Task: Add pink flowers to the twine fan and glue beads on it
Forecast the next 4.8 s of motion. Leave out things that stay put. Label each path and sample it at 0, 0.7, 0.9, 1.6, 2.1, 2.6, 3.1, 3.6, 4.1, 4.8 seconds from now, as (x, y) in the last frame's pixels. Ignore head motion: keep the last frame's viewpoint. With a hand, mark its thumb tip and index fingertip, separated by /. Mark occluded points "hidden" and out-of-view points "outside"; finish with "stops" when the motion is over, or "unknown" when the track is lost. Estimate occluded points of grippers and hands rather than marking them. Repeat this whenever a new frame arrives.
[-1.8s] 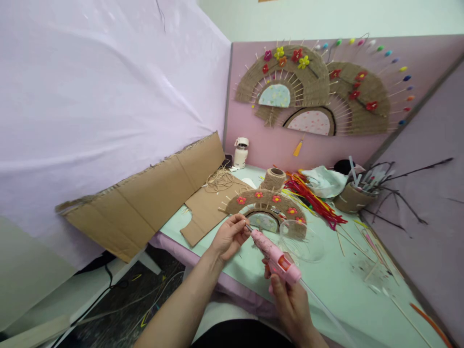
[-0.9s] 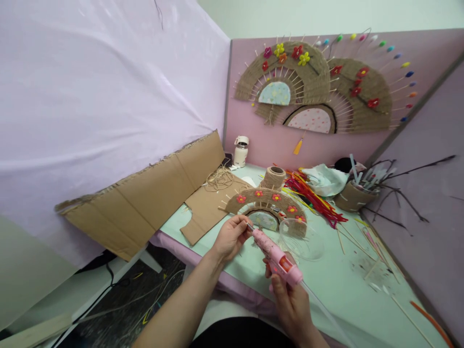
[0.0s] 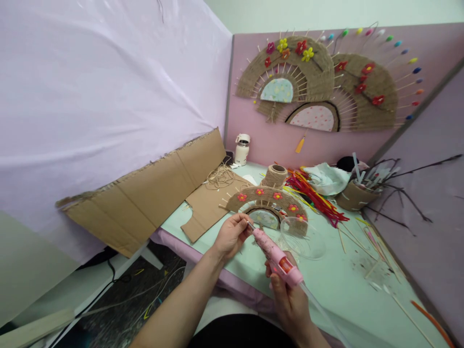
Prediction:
pink hot glue gun: (278, 259) (277, 258) (277, 258) (277, 257) (277, 258) (278, 258) (278, 260) (393, 255) (365, 227) (344, 207)
small white bead: (248, 222) (248, 222) (248, 222) (248, 222) (248, 223) (248, 223) (248, 224) (227, 200) (231, 179) (234, 183)
left hand: (248, 220)/(249, 223) (248, 220)/(249, 224) (248, 220)/(249, 224) (248, 220)/(249, 224) (248, 220)/(250, 224) (248, 221)/(250, 224) (248, 220)/(248, 223) (229, 199)/(228, 202) (233, 180)/(230, 182) (236, 184)/(234, 185)
right hand: (274, 272)/(268, 264) (273, 271)/(268, 265) (274, 271)/(269, 265) (273, 272)/(268, 267) (274, 271)/(268, 268) (273, 272)/(268, 268) (273, 273)/(268, 268) (357, 257)/(341, 261) unknown

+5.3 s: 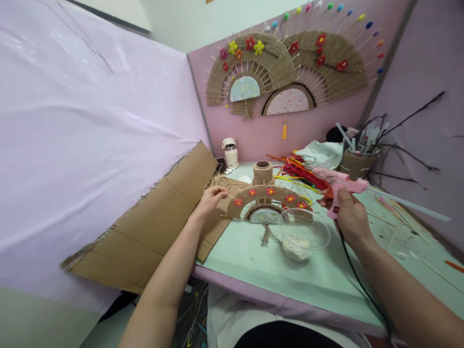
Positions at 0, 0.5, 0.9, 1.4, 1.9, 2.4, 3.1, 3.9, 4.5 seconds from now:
pink hot glue gun: (340, 186) (342, 185) (342, 185) (343, 185) (339, 186) (332, 187) (330, 187) stops
right hand: (339, 186)/(323, 193) (341, 186)/(325, 193) (341, 187)/(324, 193) (343, 187)/(325, 193) (339, 188)/(322, 193) (330, 189)/(317, 193) stops

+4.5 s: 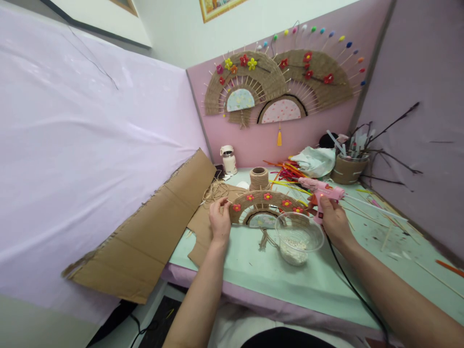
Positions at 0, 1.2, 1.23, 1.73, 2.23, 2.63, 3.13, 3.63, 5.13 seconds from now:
left hand: (228, 202)/(228, 199) (222, 204)/(217, 196) (220, 205)/(215, 197) (203, 210)/(203, 206) (224, 213)/(222, 200) (226, 213)/(226, 201) (227, 214)/(227, 201) (227, 214)/(227, 201) (224, 217)/(230, 214)
right hand: (321, 195)/(311, 200) (322, 195)/(312, 198) (322, 195)/(312, 198) (325, 196)/(315, 202) (325, 197)/(317, 200) (324, 197)/(316, 200) (325, 197)/(316, 202) (324, 196)/(315, 200) (331, 196)/(320, 201)

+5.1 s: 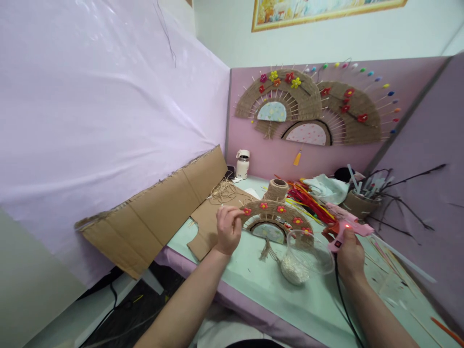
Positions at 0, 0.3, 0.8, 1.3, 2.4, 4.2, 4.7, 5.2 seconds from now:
pink hot glue gun: (347, 222) (347, 224) (347, 224) (370, 233) (365, 274) (365, 274) (358, 273) (407, 253)
left hand: (238, 216)/(244, 215) (292, 248)/(307, 248) (269, 230)/(264, 228) (267, 242)/(266, 241) (293, 285)/(295, 290) (285, 275)/(291, 280) (283, 274)/(289, 279) (281, 253)/(285, 260)
right hand: (345, 226)/(331, 228) (345, 225)/(331, 228) (345, 225)/(332, 230) (360, 231)/(355, 242) (300, 290)/(300, 296) (454, 324)/(443, 314) (354, 279)/(367, 280) (406, 258)/(388, 252)

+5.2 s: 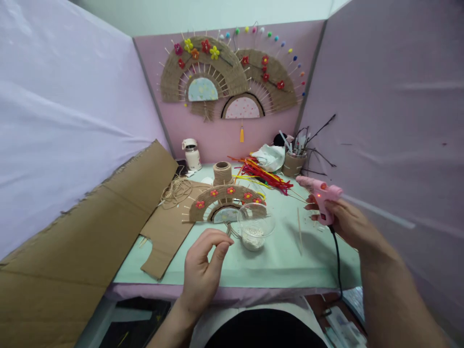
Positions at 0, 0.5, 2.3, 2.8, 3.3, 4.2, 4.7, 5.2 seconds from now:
pink hot glue gun: (322, 194) (303, 189) (297, 185) (298, 185) (302, 181) (250, 244) (249, 248) (251, 253)
small white bead: hidden hidden hidden hidden (227, 238) (209, 231) (208, 229) (211, 233)
left hand: (227, 242)/(233, 247) (306, 292)/(318, 291) unknown
right hand: (321, 199)/(312, 198) (295, 188)/(295, 190) (290, 189)/(288, 190) (291, 187)/(290, 190) (292, 181)/(292, 182) (242, 265)/(236, 259) (241, 266)/(236, 257) (243, 272)/(240, 267)

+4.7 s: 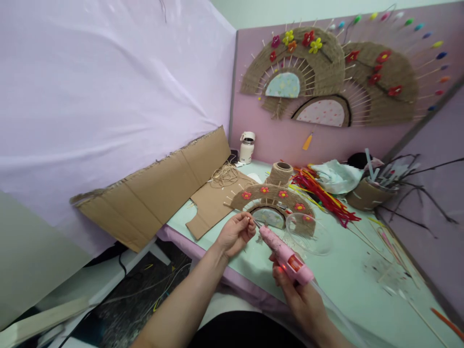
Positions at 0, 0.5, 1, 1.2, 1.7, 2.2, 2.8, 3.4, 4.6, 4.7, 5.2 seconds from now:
pink hot glue gun: (286, 255) (286, 261) (285, 265) stops
small white bead: (252, 217) (254, 222) (253, 222) (254, 223) (255, 223) (255, 222) (255, 223) (256, 225) stops
left hand: (250, 219)/(249, 218) (252, 222)/(249, 220) (249, 221)/(249, 222) (253, 222)/(250, 220) (253, 222)/(251, 220) (255, 222)/(253, 218) (255, 220)/(253, 224) (256, 224)/(256, 229) stops
right hand: (276, 267)/(270, 256) (274, 273)/(271, 267) (273, 277)/(269, 267) (274, 276)/(270, 267) stops

